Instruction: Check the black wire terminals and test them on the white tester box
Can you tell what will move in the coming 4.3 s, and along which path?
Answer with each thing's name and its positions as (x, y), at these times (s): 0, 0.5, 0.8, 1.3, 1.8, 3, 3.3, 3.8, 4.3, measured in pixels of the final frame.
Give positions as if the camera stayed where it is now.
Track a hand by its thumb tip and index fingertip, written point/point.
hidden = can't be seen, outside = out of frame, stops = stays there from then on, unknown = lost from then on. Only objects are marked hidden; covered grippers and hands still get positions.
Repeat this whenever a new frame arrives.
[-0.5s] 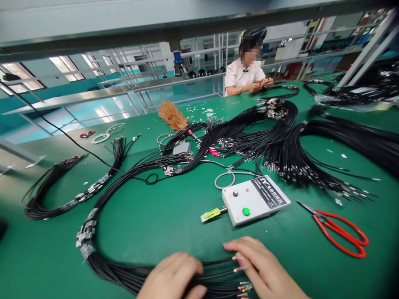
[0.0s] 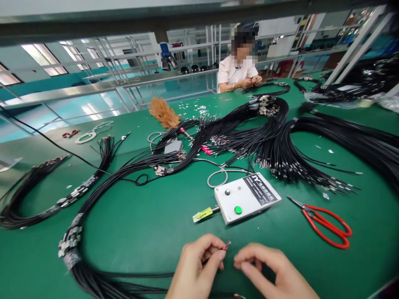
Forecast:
black cable with stripped end: (131, 275) (129, 275) (132, 290) (132, 290) (132, 290) (132, 291) (132, 290) (132, 291) (128, 291)
left hand: (224, 248)/(226, 255) (220, 249)/(222, 255) (216, 249)/(218, 259) (216, 249)/(217, 258) (215, 249)/(216, 258) (220, 251)/(218, 261) (218, 254)/(215, 261) (215, 247)/(214, 253) (213, 247)/(211, 259)
right hand: (241, 264)/(234, 266) (228, 239)/(221, 238) (227, 239)/(223, 245) (223, 243)/(219, 247) (224, 243)/(221, 250) (222, 239)/(220, 246) (221, 246)/(222, 256) (217, 250)/(222, 262) (220, 249)/(218, 256)

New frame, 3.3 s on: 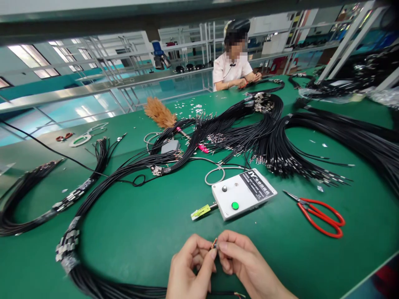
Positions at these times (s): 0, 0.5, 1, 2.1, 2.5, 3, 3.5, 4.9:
black cable with stripped end: (131, 289) (131, 289) (126, 290) (126, 290) (127, 293) (127, 292) (116, 293) (116, 289)
left hand: (216, 249)/(214, 257) (213, 243)/(212, 249) (211, 243)/(210, 255) (215, 250)/(214, 252) (226, 266)/(225, 262) (207, 252)/(212, 260) (192, 239)/(196, 247) (191, 216)/(190, 223)
right hand: (218, 241)/(220, 252) (214, 245)/(220, 257) (217, 244)/(216, 252) (219, 263)/(216, 264) (215, 260)/(219, 269) (222, 251)/(219, 259) (206, 231)/(208, 236) (243, 217)/(237, 212)

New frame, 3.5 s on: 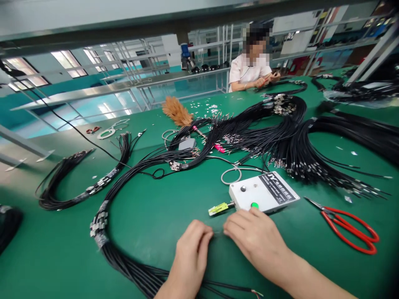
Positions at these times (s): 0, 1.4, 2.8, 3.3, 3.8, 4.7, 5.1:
black cable with stripped end: (147, 267) (145, 267) (155, 217) stops
black cable with stripped end: hidden hidden hidden hidden (175, 270) (187, 274) (184, 275)
left hand: (210, 232)/(213, 240) (208, 210)/(207, 217) (171, 169)/(169, 164) unknown
right hand: (225, 226)/(225, 231) (262, 216)/(256, 211) unknown

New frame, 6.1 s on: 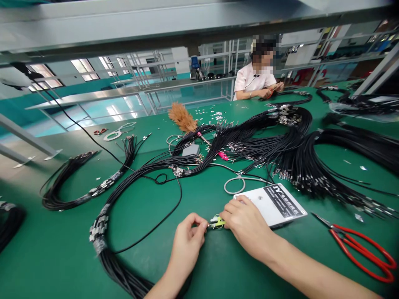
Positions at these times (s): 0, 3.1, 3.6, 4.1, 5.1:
black cable with stripped end: (143, 282) (153, 228) stops
black cable with stripped end: hidden (169, 278) (171, 280) (170, 281) (158, 286)
right hand: (225, 220)/(227, 223) (253, 259)/(242, 259) (238, 253)/(235, 258) (234, 256)/(238, 269) (229, 238)/(234, 247)

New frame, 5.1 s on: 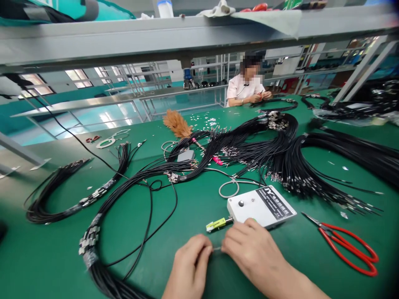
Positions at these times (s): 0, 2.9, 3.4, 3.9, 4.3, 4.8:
black cable with stripped end: hidden (230, 173) (242, 169) (268, 170) (285, 172) (287, 170)
left hand: (210, 244)/(211, 257) (227, 172)/(227, 174) (241, 161)/(241, 166) unknown
right hand: (223, 241)/(229, 250) (314, 202)/(311, 199) (276, 167)/(268, 160) (268, 164)/(263, 161) (292, 157)/(284, 166) (293, 160)/(290, 169)

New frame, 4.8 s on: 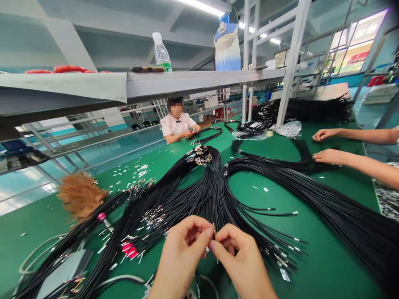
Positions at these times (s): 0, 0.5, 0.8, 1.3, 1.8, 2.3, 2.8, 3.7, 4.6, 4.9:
black cable with stripped end: (198, 274) (196, 275) (197, 278) (197, 283) (198, 286) (196, 278) (197, 268) (197, 269) (201, 271) (202, 268)
left hand: (217, 230)/(213, 234) (208, 237)/(205, 240) (206, 239)/(206, 239) (208, 243)/(212, 239) (205, 243)/(209, 248) (199, 238)/(203, 245) (201, 241)/(205, 248) (201, 242)/(207, 249) (200, 241)/(208, 248) (201, 240)/(205, 252)
right hand: (208, 238)/(212, 247) (211, 247)/(214, 259) (212, 248)/(214, 259) (202, 249)/(208, 252) (210, 233)/(211, 244) (206, 236)/(202, 241) (204, 239)/(204, 244) (204, 236)/(208, 246) (206, 240)/(204, 245) (206, 238)/(203, 244)

